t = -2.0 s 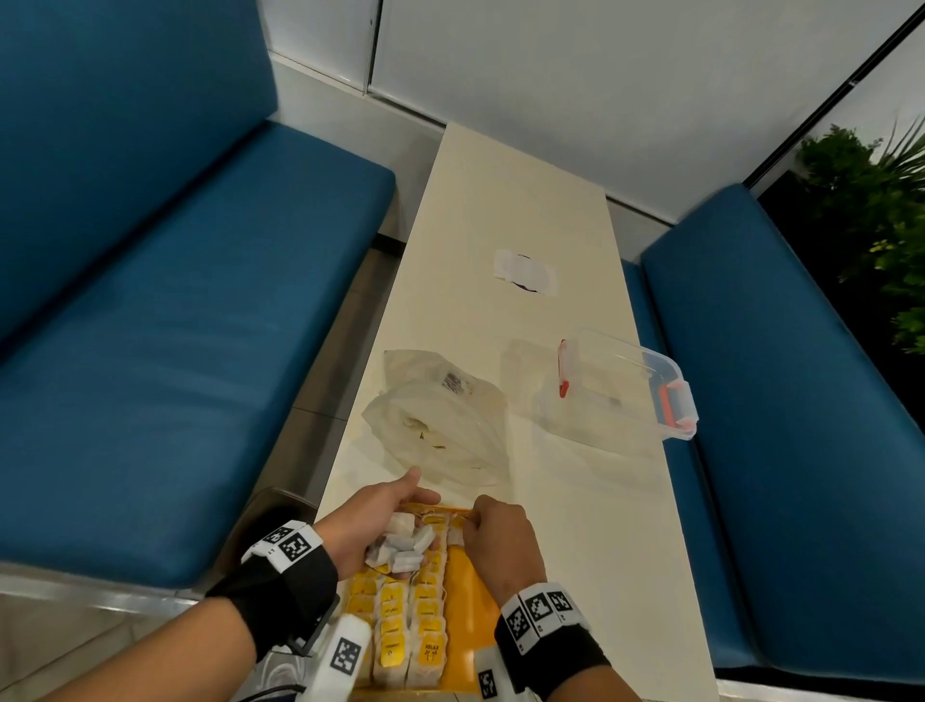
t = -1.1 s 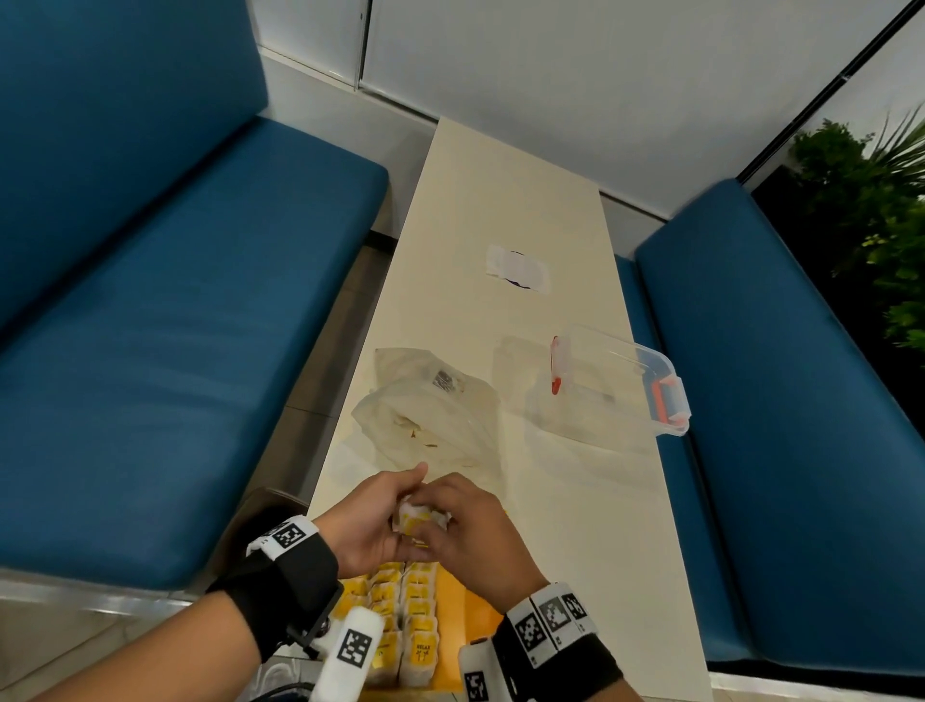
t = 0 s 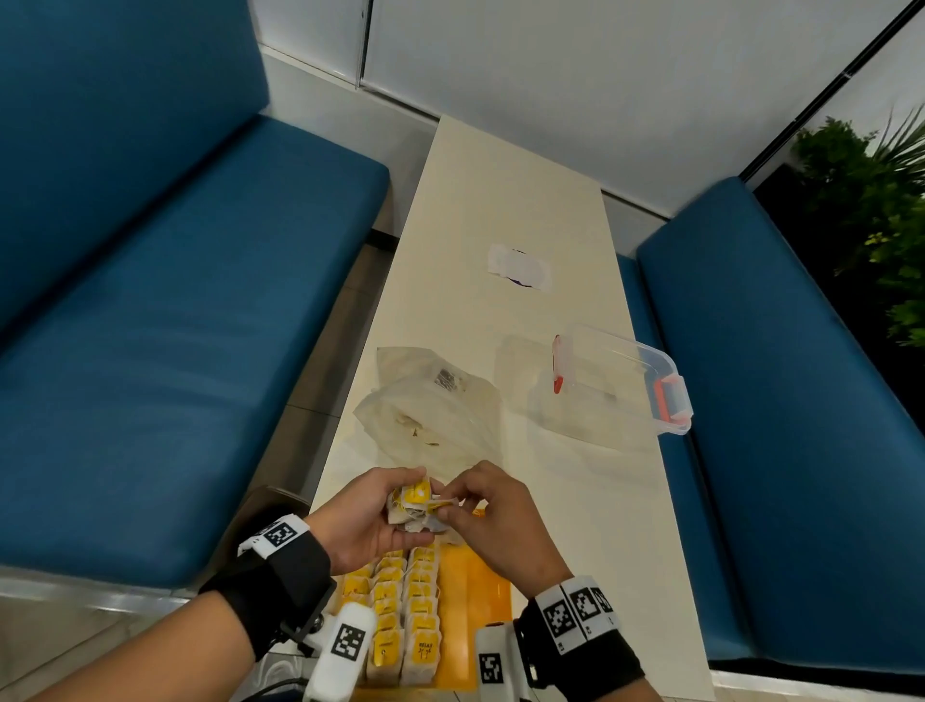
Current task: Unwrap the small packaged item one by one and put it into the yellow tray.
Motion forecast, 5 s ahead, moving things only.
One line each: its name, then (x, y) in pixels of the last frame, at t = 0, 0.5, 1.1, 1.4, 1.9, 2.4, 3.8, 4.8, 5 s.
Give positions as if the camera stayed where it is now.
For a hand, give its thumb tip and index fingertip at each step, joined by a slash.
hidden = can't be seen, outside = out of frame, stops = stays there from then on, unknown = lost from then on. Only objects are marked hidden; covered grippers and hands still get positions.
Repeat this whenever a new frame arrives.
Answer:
bunch of yellow-tagged tea bags: (413, 507) (407, 500) (399, 495) (399, 495) (401, 497) (408, 503) stops
yellow-tagged tea bag: (438, 504) (483, 523) (453, 542) (456, 534) (453, 528) (451, 532) (451, 532) hidden hidden
yellow-tagged tea bag: hidden hidden hidden hidden hidden hidden (471, 524) (452, 532) (452, 533)
left hand: (426, 471)/(446, 491) (415, 466)/(436, 488) (405, 458)/(428, 480) (406, 461)/(427, 481) (406, 463)/(429, 482) (406, 447)/(438, 489) (412, 461)/(437, 483) (407, 457)/(435, 485) (399, 450)/(436, 485)
right hand: (441, 511)/(443, 502) (496, 522)/(492, 520) (456, 556)/(460, 547) (461, 541)/(470, 534) (464, 524)/(470, 538) (459, 489)/(453, 467) (486, 520)/(485, 518) (465, 535)/(460, 529) (464, 533)/(460, 541)

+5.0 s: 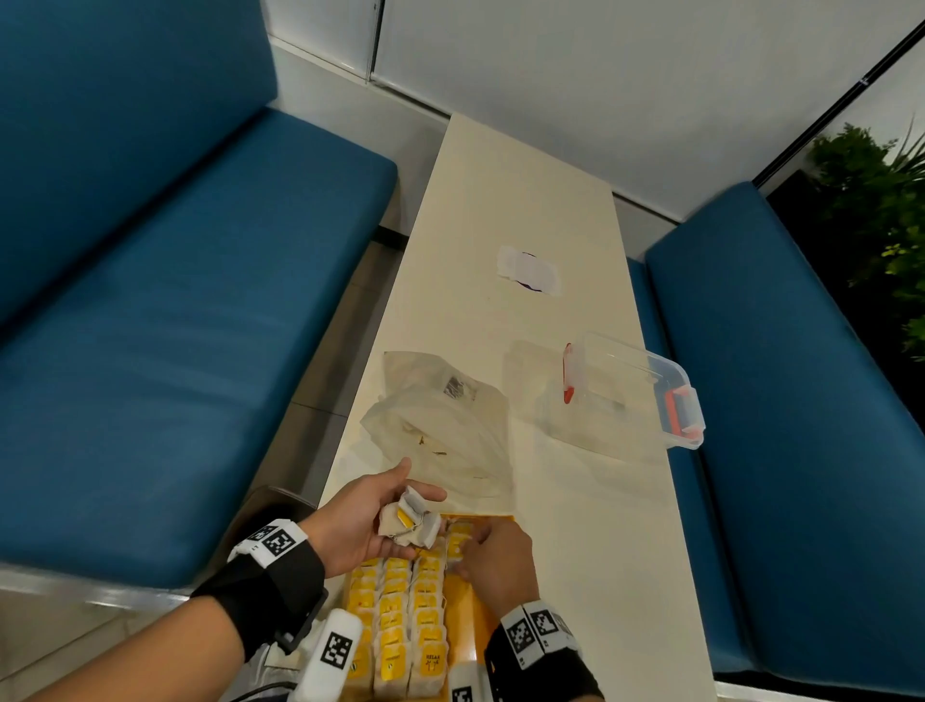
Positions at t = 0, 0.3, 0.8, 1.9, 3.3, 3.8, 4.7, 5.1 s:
bunch of yellow-tagged tea bags: (409, 520) (418, 521) (418, 529) (432, 514) (403, 512) (401, 511) (419, 526) (433, 520)
yellow-tagged tea bag: hidden hidden hidden (465, 511) (461, 583) (458, 565) stops
left hand: (407, 461)/(444, 498) (416, 455)/(449, 500) (427, 461)/(458, 503) (433, 501)/(452, 502) (434, 521)/(433, 510) (433, 516)/(432, 507) (429, 454)/(449, 501) (440, 491)/(453, 501)
right hand: (471, 546)/(467, 555) (447, 514)/(445, 512) (431, 513)/(417, 496) (475, 517)/(483, 512) (461, 588)/(473, 573) (455, 570)/(456, 555) (436, 523)/(418, 506) (467, 499)/(457, 497)

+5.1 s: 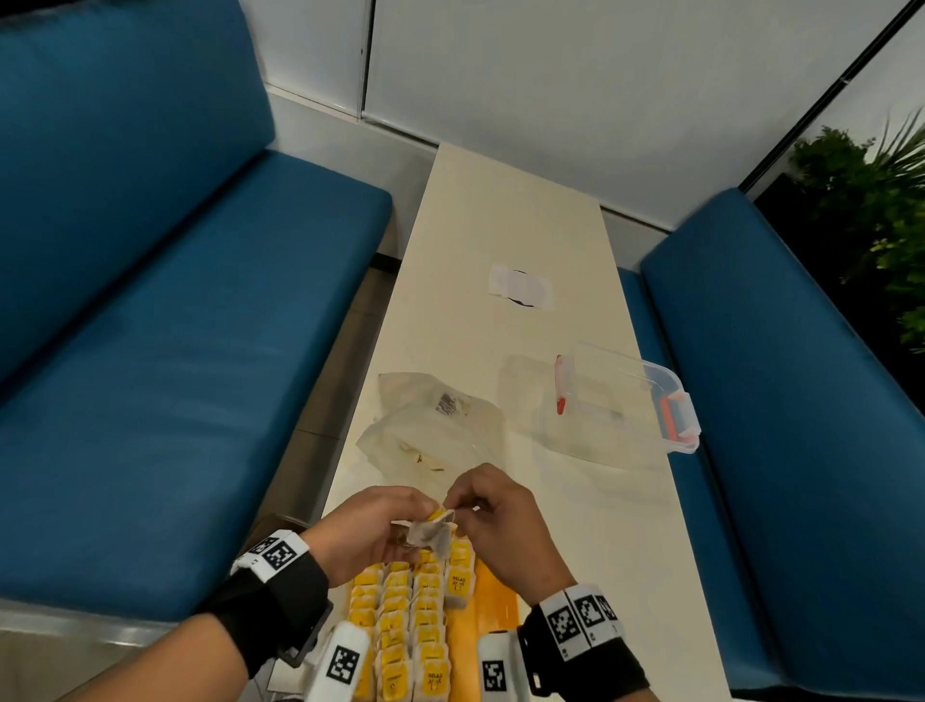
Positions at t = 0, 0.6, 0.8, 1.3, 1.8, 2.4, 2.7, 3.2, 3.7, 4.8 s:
yellow-tagged tea bag: (441, 517) (449, 504) (455, 502) (479, 514) (471, 593) (455, 610) (454, 607) (454, 594) stops
yellow-tagged tea bag: hidden hidden hidden (416, 528) (403, 545) (409, 547) (415, 544) (416, 544) (441, 531) (467, 619)
left hand: (433, 506)/(447, 516) (444, 500)/(446, 501) (438, 488)/(448, 498) (411, 524)/(419, 510) (406, 545)/(413, 538) (407, 546)/(414, 540) (406, 538)/(417, 538) (407, 537)/(418, 533) (433, 533)/(439, 523) (373, 519)/(375, 522)
right hand: (459, 513)/(448, 510) (446, 503)/(458, 492) (459, 498)/(466, 499) (497, 504)/(498, 505) (491, 583)/(476, 579) (458, 605)/(467, 596) (443, 590)/(447, 601) (452, 570)/(448, 588) (443, 540)/(443, 521) (487, 600)/(474, 600)

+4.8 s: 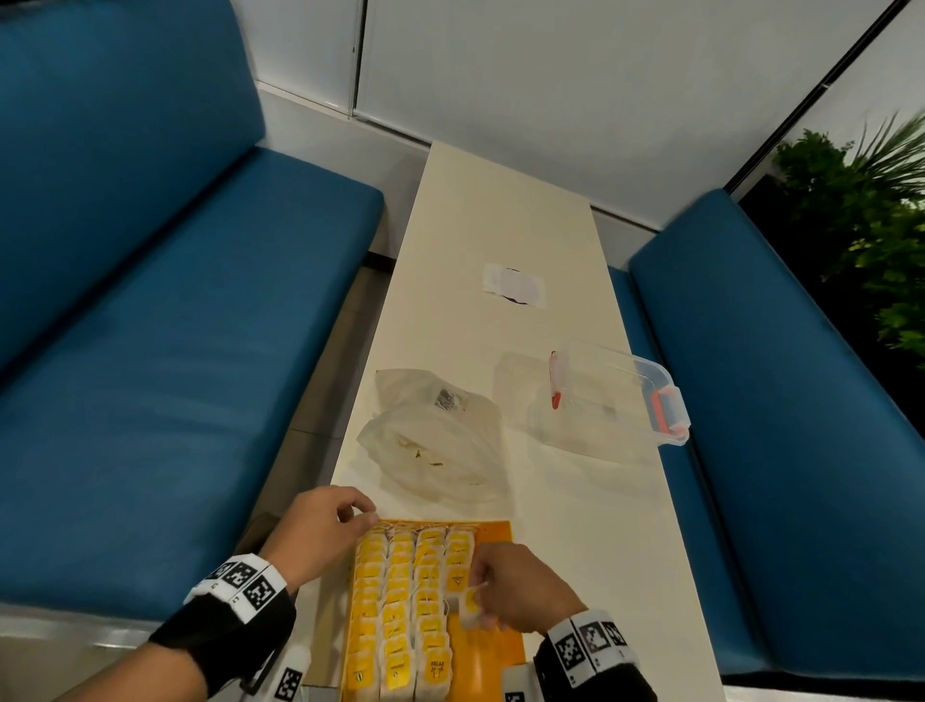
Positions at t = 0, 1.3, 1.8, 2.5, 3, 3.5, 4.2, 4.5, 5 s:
translucent plastic bag: (434, 436) (435, 432) (450, 387) (442, 389) (434, 396) (432, 392) (436, 391) (439, 387) (447, 375)
left hand: (374, 513)/(377, 515) (401, 442)/(393, 407) (398, 382)/(385, 387) (455, 416)/(450, 427) (448, 417)/(441, 425) (433, 413)/(428, 426) (440, 403)/(445, 427) (442, 414)/(431, 426) (444, 410)/(443, 419)
right hand: (488, 589)/(475, 589) (476, 480)/(516, 468) (517, 385)/(509, 374) (487, 405)/(467, 391) (470, 410)/(454, 401) (472, 402)/(456, 394) (480, 401)/(463, 392) (476, 401)/(460, 393) (496, 399)/(480, 392)

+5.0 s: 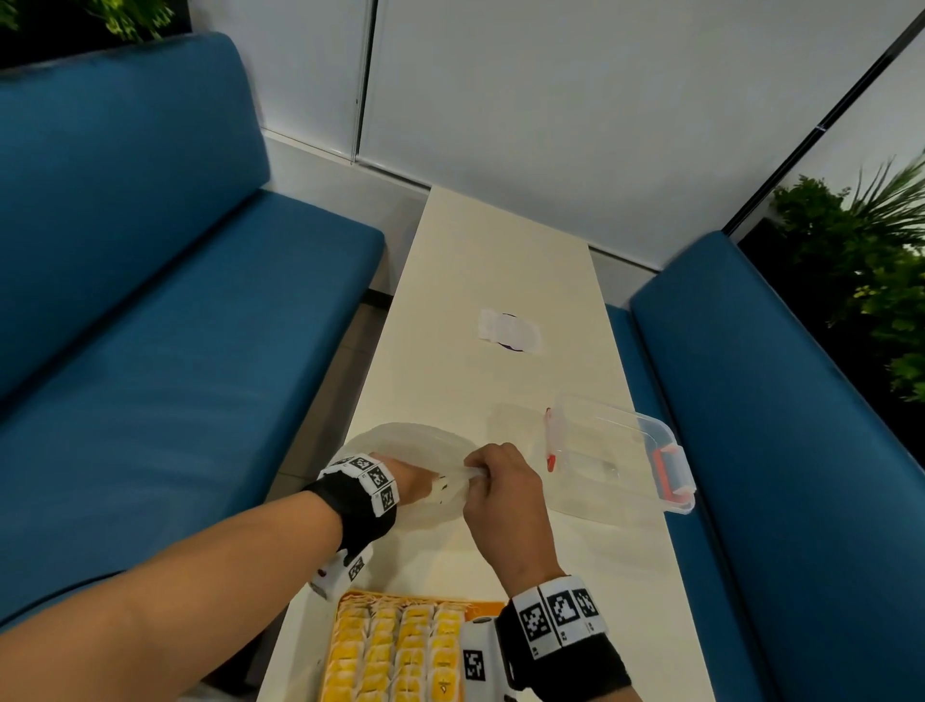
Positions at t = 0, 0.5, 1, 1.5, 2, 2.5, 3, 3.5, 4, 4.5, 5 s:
translucent plastic bag: (419, 466) (452, 462) (433, 499) stops
handful of yellow-tagged tea bags: hidden (446, 454) (426, 466) (421, 538) (400, 573) (366, 579) (356, 601) (362, 601) (364, 605) (376, 635) (373, 649)
yellow-tagged tea bag: hidden hidden (447, 504) (451, 582) (440, 610) (454, 602) outside outside outside stops
yellow-tagged tea bag: hidden hidden hidden hidden hidden hidden hidden hidden hidden (402, 603) (415, 625)
left hand: (430, 473)/(430, 483) (433, 459)/(458, 453) (440, 461)/(444, 451) (441, 525)/(445, 516) (414, 532)/(430, 536) (377, 544)/(392, 545) (370, 569)/(378, 574) (371, 571)/(380, 572) (375, 576)/(381, 578) (399, 589)/(409, 606) (401, 597)/(422, 612)
right hand: (482, 472)/(465, 464) (509, 471)/(495, 463) (495, 513)/(503, 479) (450, 575)/(454, 548) (442, 592)/(437, 596) (464, 591)/(466, 588) (471, 685)/(464, 685) outside outside/(449, 681) (439, 611)/(434, 592) (421, 619)/(427, 612)

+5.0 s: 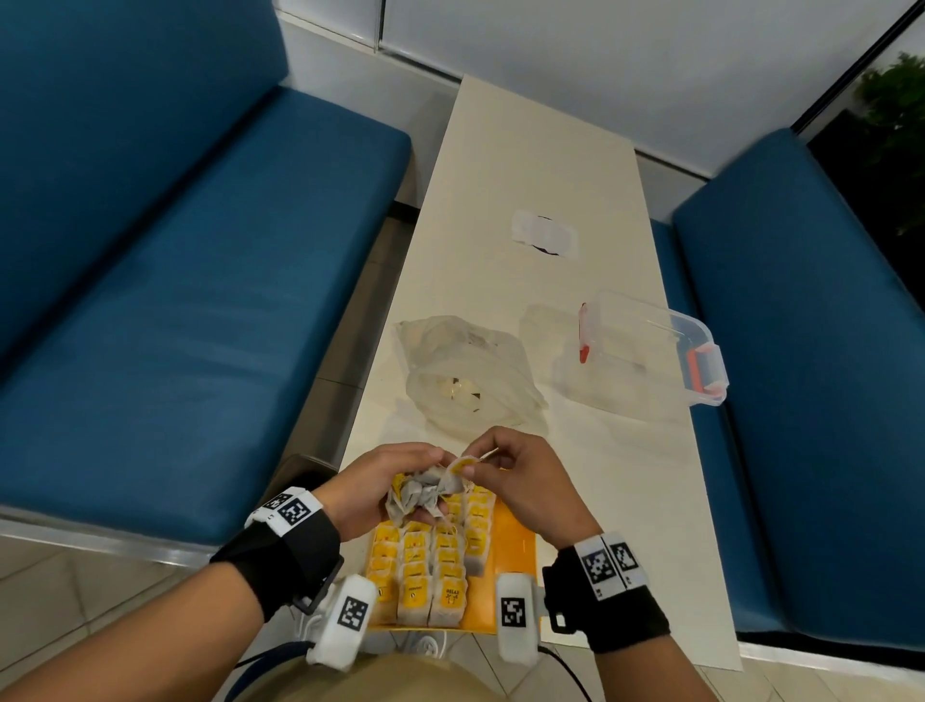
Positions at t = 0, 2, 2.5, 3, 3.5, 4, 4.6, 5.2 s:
handful of yellow-tagged tea bags: (419, 492) (421, 495) (420, 498) (419, 494) (428, 477) (420, 462) (448, 492) (447, 473)
yellow-tagged tea bag: (457, 472) (477, 575) (472, 570) (474, 557) stops
yellow-tagged tea bag: hidden hidden hidden hidden (458, 480) (477, 519) (479, 503) (486, 481)
left hand: (444, 451)/(461, 468) (446, 477)/(430, 449) (448, 478)/(434, 449) (440, 463)/(443, 459) (443, 442)/(449, 450) (435, 444)/(440, 444) (484, 515)/(483, 495) (479, 483)/(482, 472)
right hand: (462, 469)/(467, 463) (487, 577)/(491, 564) (484, 561)/(484, 555) (486, 535)/(486, 526) (462, 488)/(470, 477) (490, 519)/(505, 496) (488, 495)/(499, 479) (496, 477)/(499, 480)

